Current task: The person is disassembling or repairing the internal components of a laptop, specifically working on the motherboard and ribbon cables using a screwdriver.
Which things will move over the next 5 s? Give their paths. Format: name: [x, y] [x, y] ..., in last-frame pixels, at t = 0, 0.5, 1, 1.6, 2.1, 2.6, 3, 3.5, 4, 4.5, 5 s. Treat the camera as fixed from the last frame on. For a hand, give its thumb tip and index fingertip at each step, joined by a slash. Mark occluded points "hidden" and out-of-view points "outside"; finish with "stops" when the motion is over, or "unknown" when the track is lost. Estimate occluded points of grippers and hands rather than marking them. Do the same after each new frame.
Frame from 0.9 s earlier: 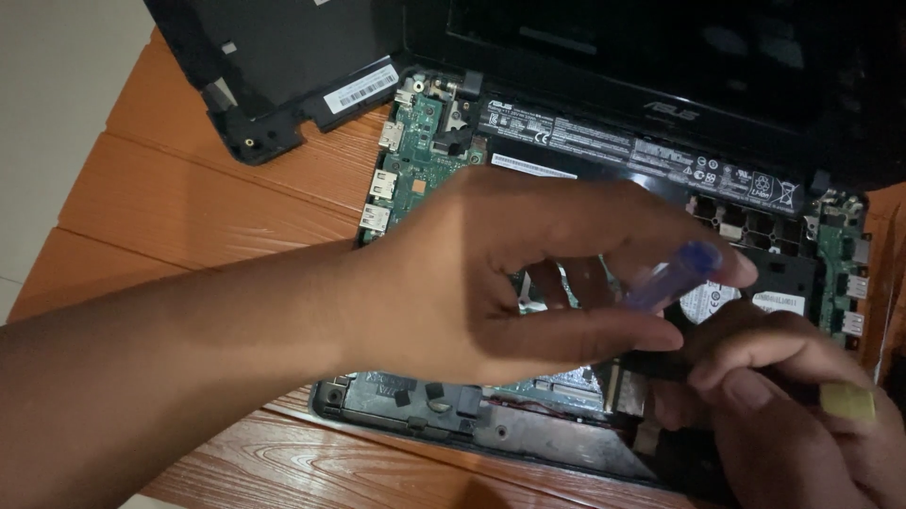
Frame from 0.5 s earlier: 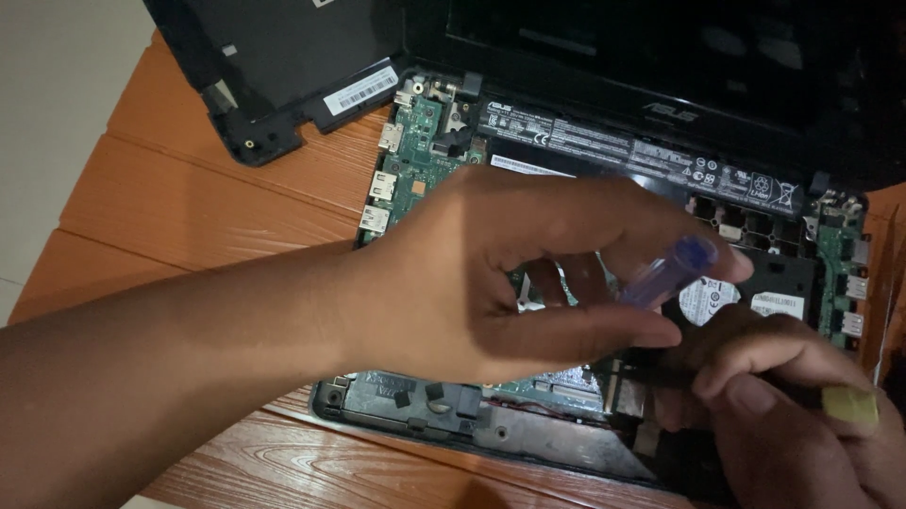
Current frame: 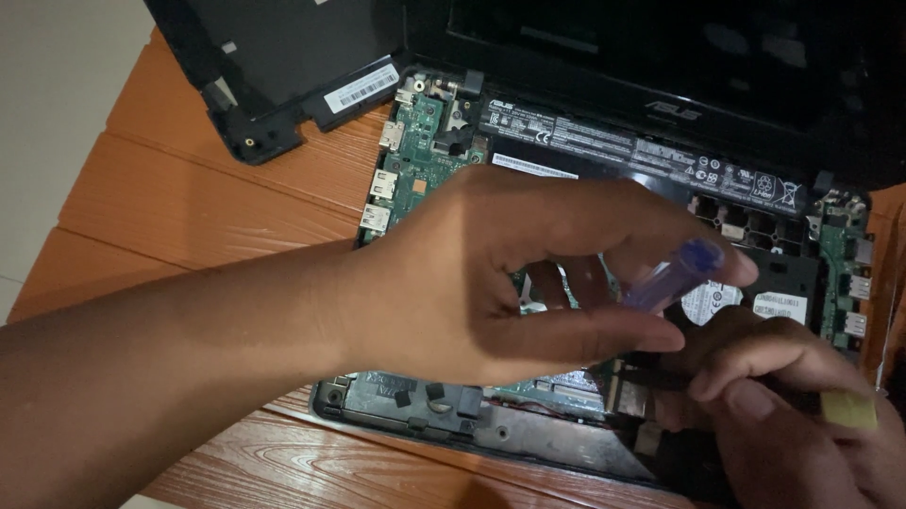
clear purple-handled screwdriver: [660, 284] [658, 284] [657, 286] [654, 278] [659, 280] [648, 220] [626, 188] [623, 179] [626, 183] stops
left hand: [669, 342]/[727, 255] [665, 344]/[720, 263] [665, 338]/[722, 262] [667, 330]/[720, 242] [661, 343]/[715, 247] [666, 283]/[696, 185] [657, 242]/[667, 139] [659, 237]/[657, 185] [663, 248]/[654, 195] stops
right hand: [732, 376]/[697, 390] [725, 383]/[686, 396] [720, 381]/[680, 395] [759, 372]/[693, 389] [777, 373]/[699, 384] [777, 379]/[698, 391] [783, 386]/[700, 393] [797, 365]/[732, 378] [785, 361]/[729, 373] [781, 360]/[732, 372] [765, 360]/[721, 366]

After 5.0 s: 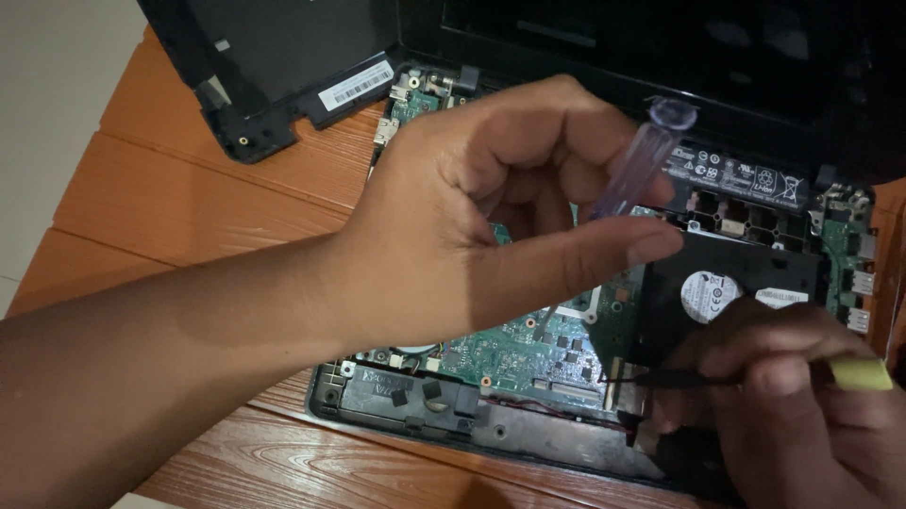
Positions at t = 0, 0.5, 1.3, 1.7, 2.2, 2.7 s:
clear purple-handled screwdriver: [623, 187] [623, 189] [628, 193] [628, 193] [630, 191] [643, 223]
black screwdriver with yellow cap: [746, 376] [733, 365] [724, 414] [782, 353] [776, 350] [773, 352]
left hand: [664, 252]/[655, 196] [660, 256]/[650, 199] [661, 262]/[649, 207] [664, 261]/[647, 207] [666, 258]/[648, 205] [660, 285]/[663, 228]
right hand: [765, 359]/[721, 365] [697, 380]/[686, 352] [679, 415]/[674, 383] [745, 356]/[720, 337] [735, 353]/[711, 330] [738, 352]/[709, 329]

